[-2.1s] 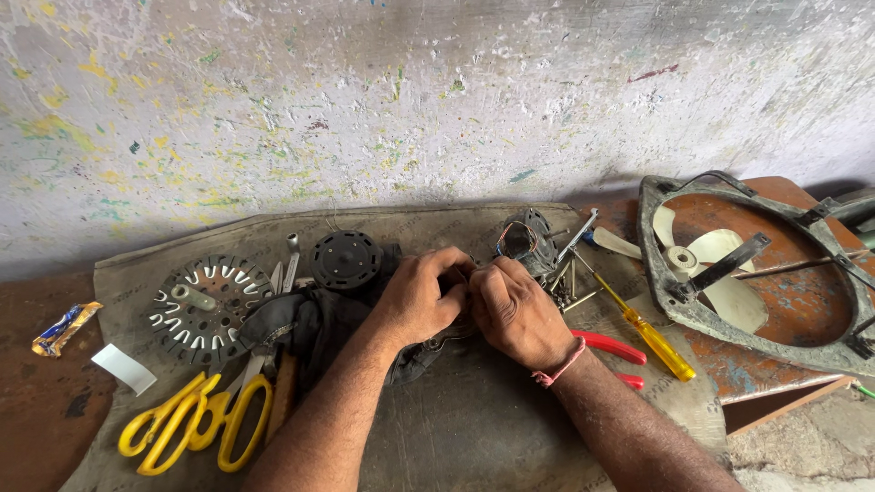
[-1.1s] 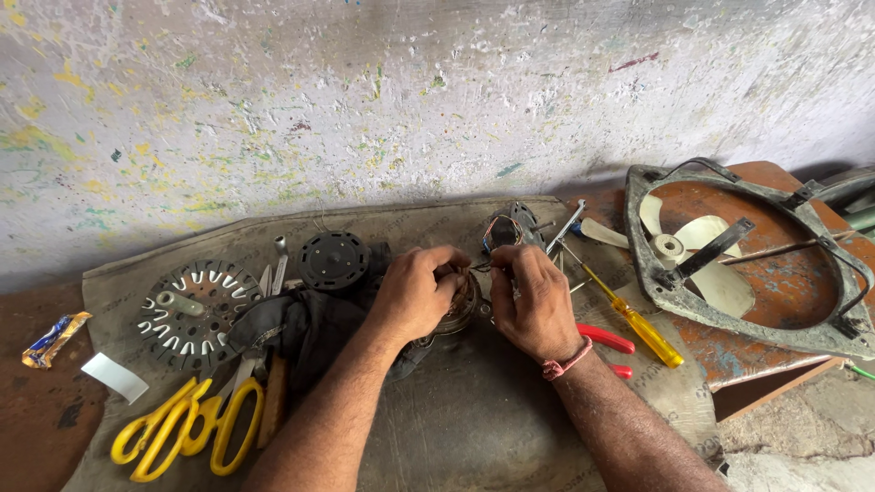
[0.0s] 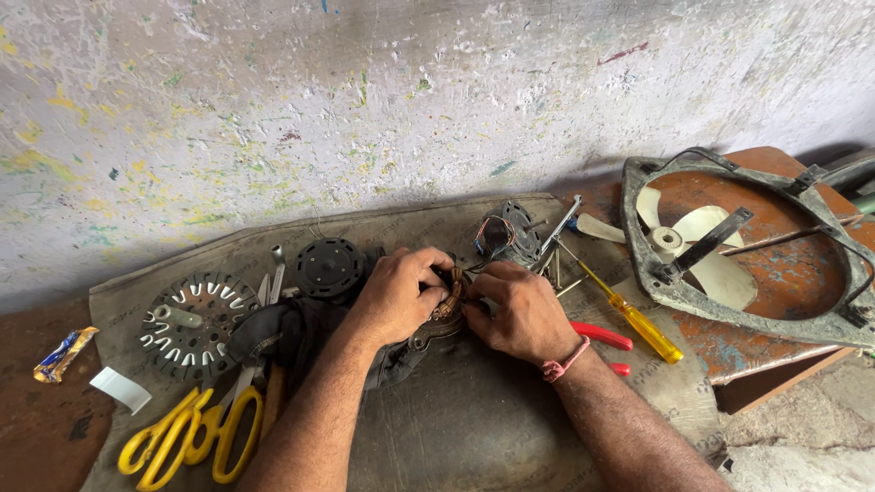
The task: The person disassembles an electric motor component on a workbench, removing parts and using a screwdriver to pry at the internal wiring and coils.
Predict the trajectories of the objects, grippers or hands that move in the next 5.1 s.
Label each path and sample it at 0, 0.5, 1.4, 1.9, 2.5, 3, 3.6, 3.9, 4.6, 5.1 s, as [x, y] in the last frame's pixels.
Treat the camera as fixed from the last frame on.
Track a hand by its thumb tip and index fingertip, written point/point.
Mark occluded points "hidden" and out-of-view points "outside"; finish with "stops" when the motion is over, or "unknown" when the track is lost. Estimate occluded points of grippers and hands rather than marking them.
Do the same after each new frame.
left hand: [442, 290]/[449, 269] [439, 288]/[451, 264] [437, 292]/[445, 273] [435, 295]/[437, 279] [418, 296]/[433, 296] [432, 296]/[438, 293] [437, 297]/[441, 295] [434, 296]/[443, 296] [458, 336]/[440, 310] [464, 335]/[440, 302]
right hand: [471, 312]/[473, 298] [468, 308]/[469, 298] [481, 294]/[481, 286] [483, 288]/[483, 280] [501, 269]/[506, 265] [494, 274]/[497, 266] [485, 285]/[489, 278] [483, 284]/[489, 277] [466, 310]/[456, 290] [466, 307]/[451, 283]

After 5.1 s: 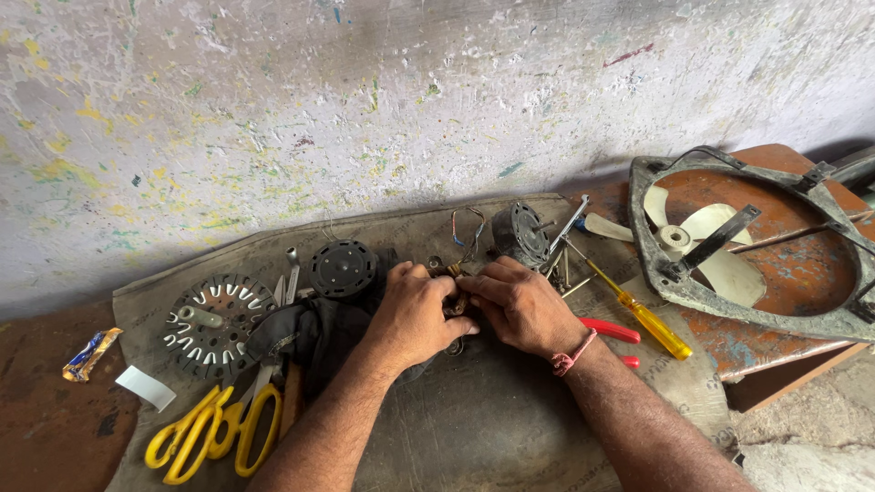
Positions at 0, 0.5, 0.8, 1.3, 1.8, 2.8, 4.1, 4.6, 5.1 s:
left hand: [475, 332]/[450, 301] [471, 333]/[450, 298] [469, 335]/[450, 297] [459, 322]/[455, 284] [459, 323]/[456, 275] [456, 332]/[454, 273] [460, 298]/[455, 299] stops
right hand: [476, 304]/[461, 281] [475, 309]/[460, 290] [482, 292]/[471, 278] [478, 309]/[473, 298] [473, 312]/[474, 305] [474, 311]/[467, 299] [464, 312]/[467, 300] [473, 310]/[475, 302] [479, 316]/[477, 307]

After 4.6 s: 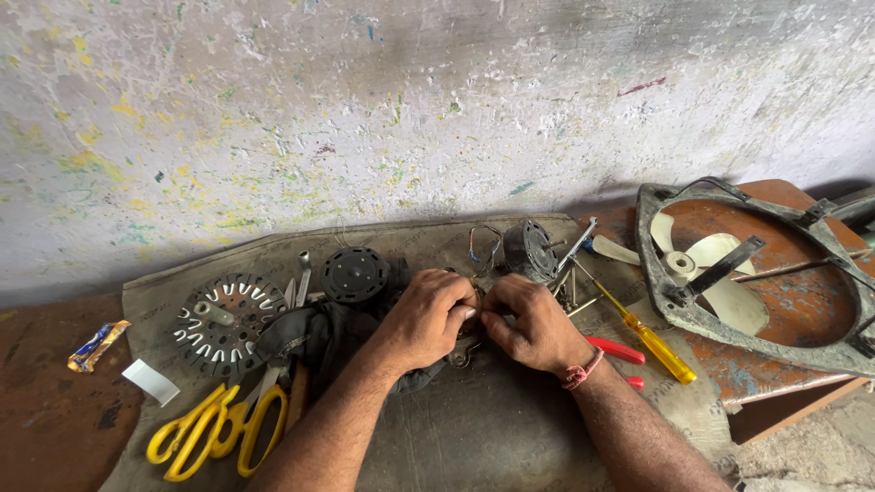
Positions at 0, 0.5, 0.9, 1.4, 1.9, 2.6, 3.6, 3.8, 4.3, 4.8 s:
left hand: [473, 310]/[468, 310] [474, 310]/[471, 310] [469, 310]/[468, 311] [466, 309]/[464, 300] [462, 314]/[458, 308] [459, 312]/[452, 304] [454, 299]/[449, 293] [456, 299]/[449, 292] stops
right hand: [487, 321]/[490, 313] [492, 328]/[491, 318] [503, 329]/[503, 319] [500, 328]/[501, 315] [504, 302]/[498, 291] [483, 331]/[471, 298] [491, 314]/[494, 302] [487, 315]/[493, 306] [485, 314]/[489, 309] [495, 314]/[500, 301]

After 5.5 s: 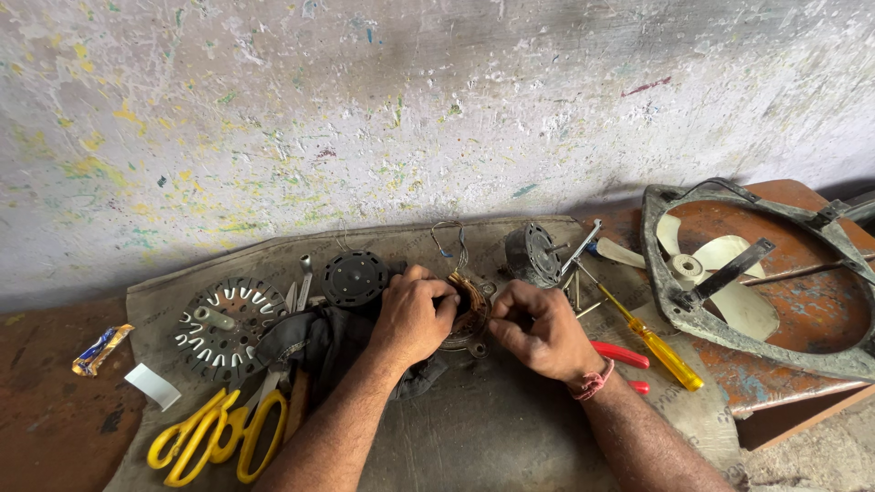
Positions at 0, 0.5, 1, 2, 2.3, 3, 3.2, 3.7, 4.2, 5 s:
red-handled pliers: [600, 362] [600, 362] [600, 362] [600, 362] [600, 362] [600, 362] [600, 362] [600, 362] [600, 362] [556, 365]
left hand: [452, 305]/[450, 297] [480, 309]/[481, 305] [451, 301]/[442, 294] [445, 301]/[423, 273] [446, 304]/[418, 288] [453, 282]/[459, 271] [474, 317]/[460, 307] [465, 299]/[459, 302] [460, 299]/[456, 296] [470, 302]/[460, 307]
right hand: [499, 327]/[504, 323] [505, 310]/[497, 302] [522, 302]/[510, 258] [500, 304]/[497, 289] [495, 350]/[486, 343] [543, 286]/[534, 279] [547, 286]/[537, 277] [513, 297]/[510, 288] [525, 285]/[522, 279] [575, 390]/[582, 366]

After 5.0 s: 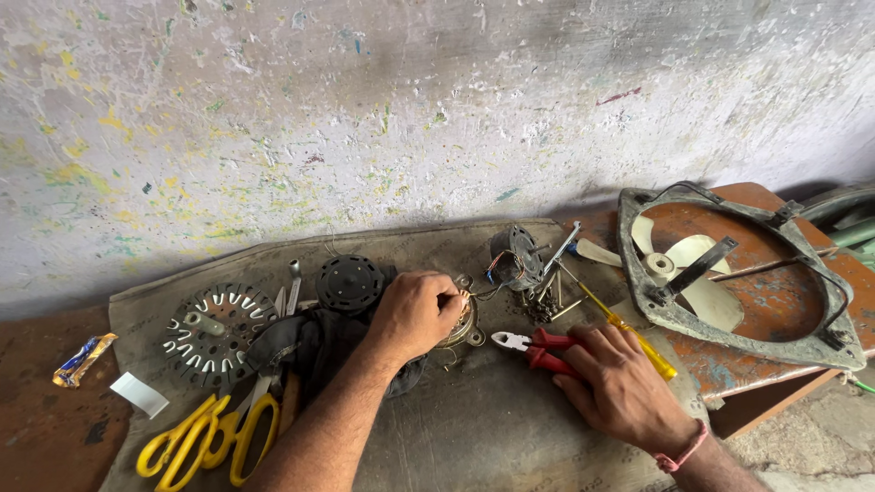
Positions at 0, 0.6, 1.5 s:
right hand: [563, 378]/[569, 355] [573, 356]/[549, 336] [568, 369]/[560, 348]

